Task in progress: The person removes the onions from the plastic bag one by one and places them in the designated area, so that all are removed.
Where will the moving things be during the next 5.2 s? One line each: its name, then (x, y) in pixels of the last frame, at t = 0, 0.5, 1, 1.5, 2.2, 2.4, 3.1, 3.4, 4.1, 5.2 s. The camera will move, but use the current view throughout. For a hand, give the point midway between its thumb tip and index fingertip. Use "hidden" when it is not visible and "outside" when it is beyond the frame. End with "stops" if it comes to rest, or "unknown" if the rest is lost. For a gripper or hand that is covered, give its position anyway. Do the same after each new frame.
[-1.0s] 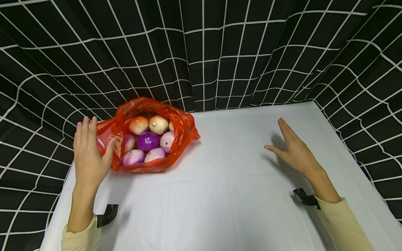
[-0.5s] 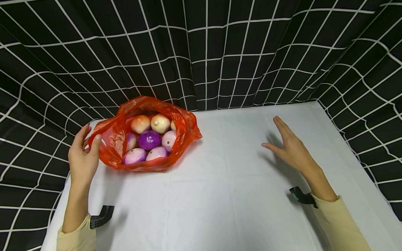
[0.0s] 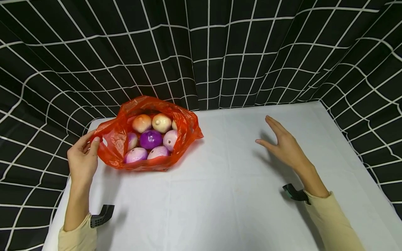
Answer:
right hand: (265, 129) (249, 126) (227, 126) (200, 128) (165, 133) (158, 135) (150, 138) (151, 138) (152, 137) (156, 133)

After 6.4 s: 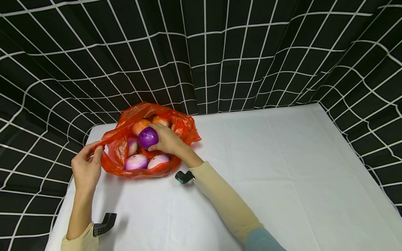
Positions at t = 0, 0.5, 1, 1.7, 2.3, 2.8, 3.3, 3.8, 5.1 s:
dark purple onion: (149, 138) (152, 137) (164, 132) (187, 124) (203, 121) (212, 126) stops
right hand: (151, 136) (155, 135) (168, 130) (192, 122) (207, 120) (216, 125) (218, 127) (219, 126) (213, 116)

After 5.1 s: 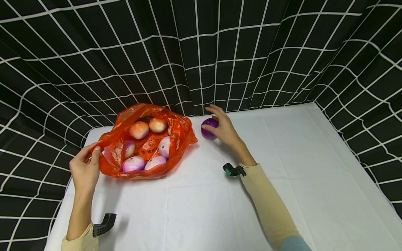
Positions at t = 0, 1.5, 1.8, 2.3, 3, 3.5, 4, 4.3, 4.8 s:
purple and white onion: (156, 164) (156, 164) (156, 164) (155, 165) (155, 167) (151, 161) (153, 151) (156, 145) (169, 131)
right hand: (208, 117) (155, 152) (150, 160) (152, 165) (155, 171) (152, 159) (156, 148) (162, 142) (178, 127)

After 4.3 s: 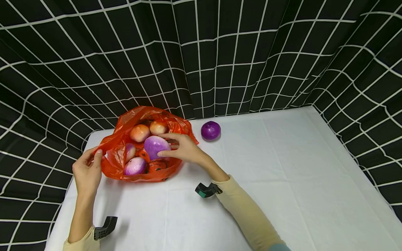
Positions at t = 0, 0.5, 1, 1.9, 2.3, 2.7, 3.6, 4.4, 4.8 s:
purple and white onion: (157, 148) (169, 134) (189, 124) (223, 117) (233, 119) (235, 126) stops
right hand: (162, 145) (179, 129) (198, 121) (234, 114) (243, 116) (244, 123) (245, 124) (250, 123) (252, 121)

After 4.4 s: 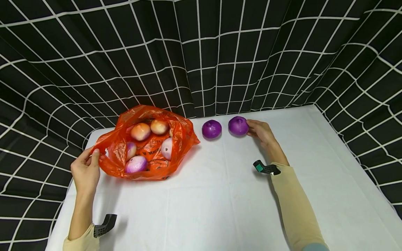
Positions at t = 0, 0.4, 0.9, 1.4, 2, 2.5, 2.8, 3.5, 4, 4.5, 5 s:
right hand: (251, 122) (253, 120) (253, 113) (235, 112) (200, 122) (173, 138) (160, 149) (147, 161) (141, 166) stops

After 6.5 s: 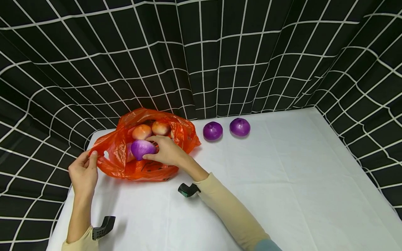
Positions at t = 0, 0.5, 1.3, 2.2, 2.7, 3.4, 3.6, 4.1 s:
purple and white onion: (143, 150) (149, 139) (173, 125) (208, 118) (221, 113) (242, 114) (247, 113) (258, 115)
right hand: (147, 149) (156, 137) (182, 122) (218, 115) (232, 110) (253, 111) (258, 111) (269, 114)

